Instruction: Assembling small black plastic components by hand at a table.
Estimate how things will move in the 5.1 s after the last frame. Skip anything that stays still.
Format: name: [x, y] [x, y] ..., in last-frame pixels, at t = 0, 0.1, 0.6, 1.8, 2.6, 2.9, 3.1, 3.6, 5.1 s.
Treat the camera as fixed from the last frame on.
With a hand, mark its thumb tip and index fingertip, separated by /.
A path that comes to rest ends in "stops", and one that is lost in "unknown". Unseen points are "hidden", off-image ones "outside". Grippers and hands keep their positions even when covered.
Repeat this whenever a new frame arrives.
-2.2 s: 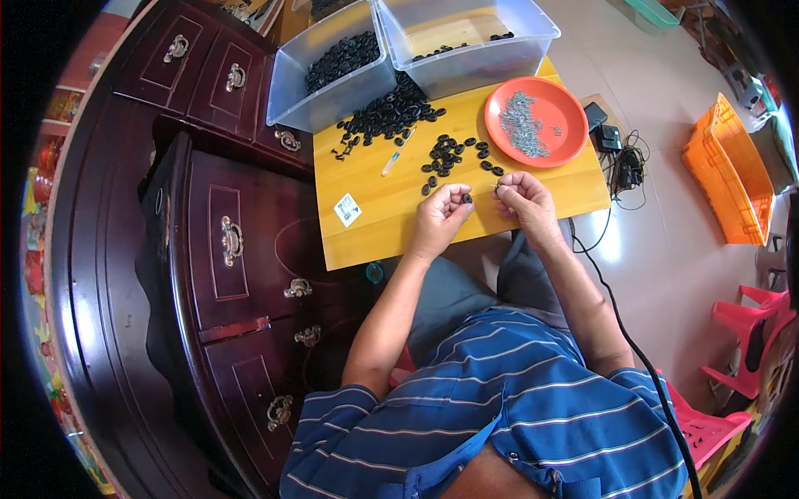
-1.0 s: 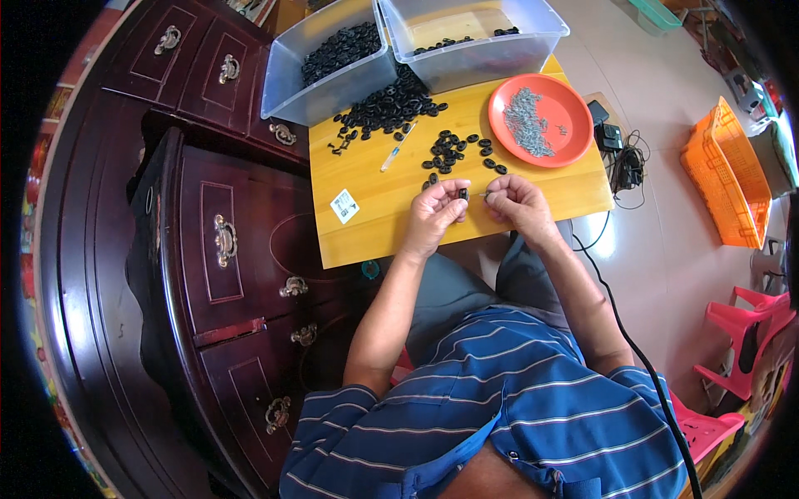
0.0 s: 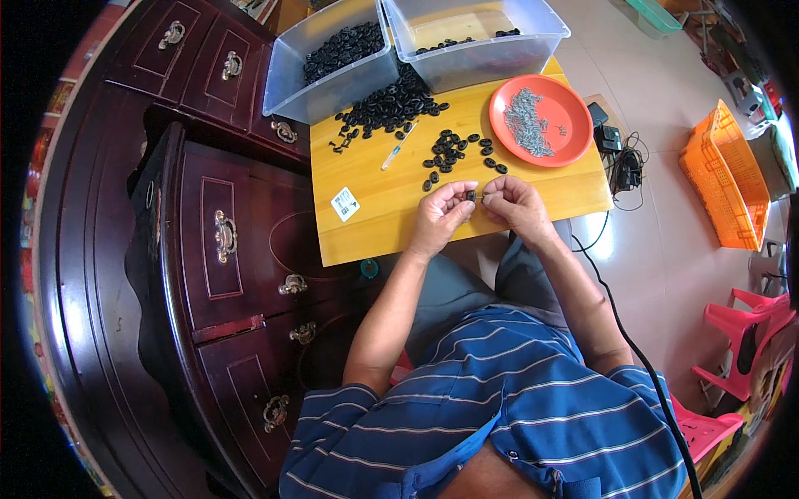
black oval plastic piece: [469, 196] [469, 196] [469, 195] [470, 196] [475, 197] [480, 197] [484, 191] stops
left hand: [472, 205]/[475, 186] [472, 205]/[475, 186] [472, 205]/[475, 187] [473, 207]/[475, 188] [477, 208]/[483, 190] [478, 205]/[489, 187] [485, 203]/[490, 172] [494, 195]/[494, 176] [485, 196]/[489, 178]
right hand: [486, 198]/[487, 194] [487, 198]/[487, 194] [487, 198]/[486, 195] [486, 198]/[485, 195] [485, 201]/[484, 197] [487, 196]/[483, 198] [492, 187]/[487, 190] stops

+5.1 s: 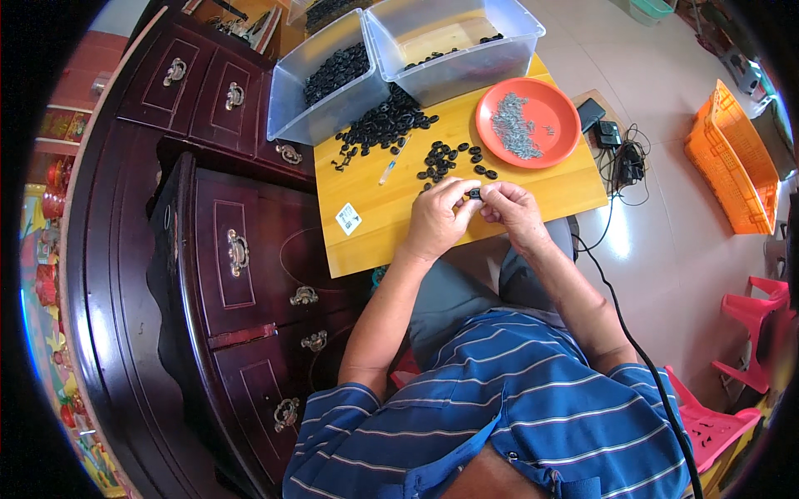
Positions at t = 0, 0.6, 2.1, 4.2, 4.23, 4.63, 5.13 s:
left hand: [475, 202]/[477, 185] [475, 202]/[474, 188] [447, 179]/[446, 170] [484, 214]/[485, 207] [487, 213]/[487, 205] [515, 163]/[513, 158] [539, 125]/[537, 125]
right hand: [487, 189]/[481, 195] [484, 190]/[479, 196] [492, 188]/[491, 194] [492, 199]/[485, 208] [494, 198]/[488, 206] [525, 195]/[521, 193] [522, 203]/[522, 200]

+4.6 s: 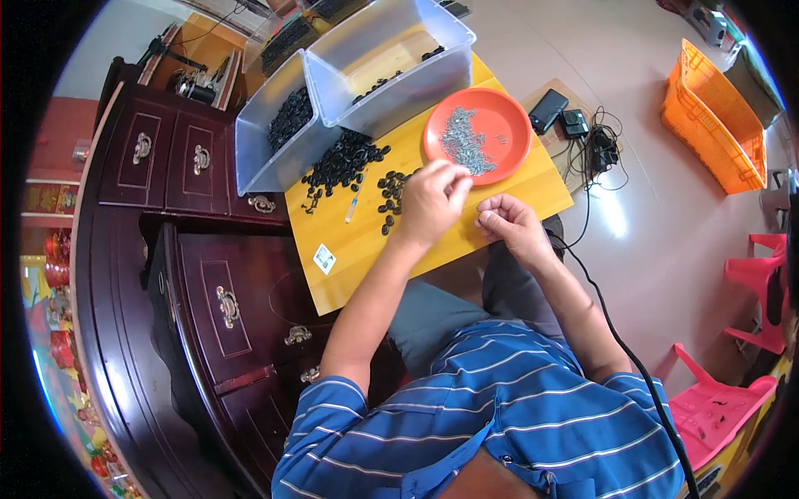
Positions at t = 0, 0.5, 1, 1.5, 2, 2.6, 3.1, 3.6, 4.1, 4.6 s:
black oval plastic piece: hidden hidden hidden hidden hidden hidden hidden [439, 189] [436, 220] [436, 223]
left hand: [468, 182]/[466, 177] [493, 134]/[491, 134] [492, 136]/[486, 131] [475, 149]/[467, 143] [470, 173]/[464, 166] [450, 209]/[447, 209] [407, 232]/[406, 234] [400, 238]/[402, 240] [408, 235]/[407, 235] [422, 228]/[421, 228]
right hand: [484, 212]/[481, 210] [483, 220]/[483, 217] [482, 218]/[483, 216] [491, 200]/[487, 200] [486, 174]/[481, 181] [460, 202]/[459, 210] [437, 218]/[443, 217] [443, 193]/[444, 183] [440, 223]/[436, 216] [440, 226]/[439, 219]

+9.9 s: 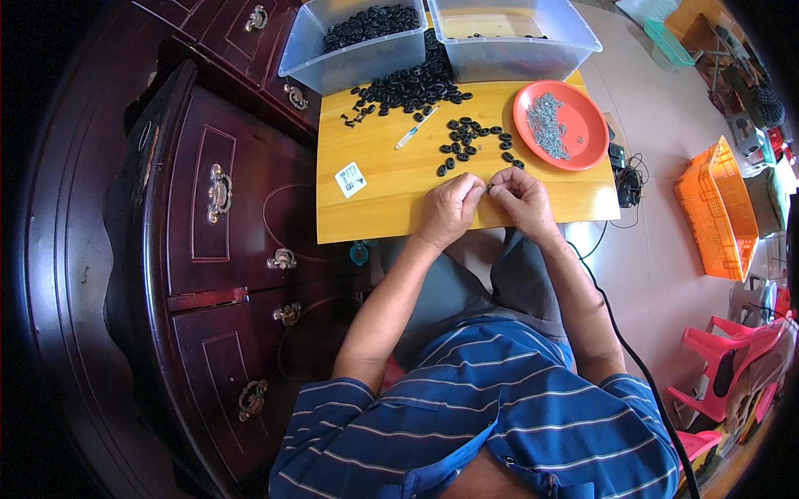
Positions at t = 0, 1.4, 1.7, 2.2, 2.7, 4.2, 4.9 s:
black oval plastic piece: [441, 171] [441, 171] [441, 171] [441, 171] [441, 171] [449, 164] [458, 168]
left hand: [480, 187]/[478, 188] [479, 186]/[477, 187] [479, 187]/[477, 187] [480, 186]/[478, 187] [480, 186]/[476, 188] [453, 171]/[447, 158] [461, 170]/[456, 165]

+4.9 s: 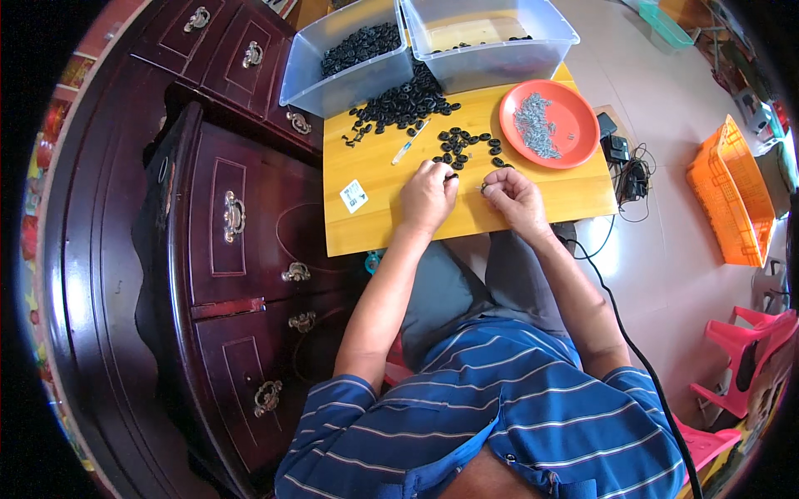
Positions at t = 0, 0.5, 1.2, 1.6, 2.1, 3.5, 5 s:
black oval plastic piece: [484, 187] [484, 187] [486, 192] [494, 193] [506, 189] [498, 196] [492, 198]
black oval plastic piece: [451, 177] [456, 183] [464, 192] [464, 195] [465, 186] [483, 194] [489, 198]
left hand: [455, 179]/[450, 174] [456, 184]/[452, 178] [466, 201]/[465, 186] [464, 197]/[463, 188] [467, 186]/[468, 187] [485, 204]/[485, 187] [491, 210]/[495, 187]
right hand: [487, 189]/[487, 183] [488, 189]/[487, 183] [492, 192]/[490, 189] [499, 191]/[498, 188] [511, 187]/[512, 185] [501, 196]/[501, 194] [497, 195]/[494, 198]

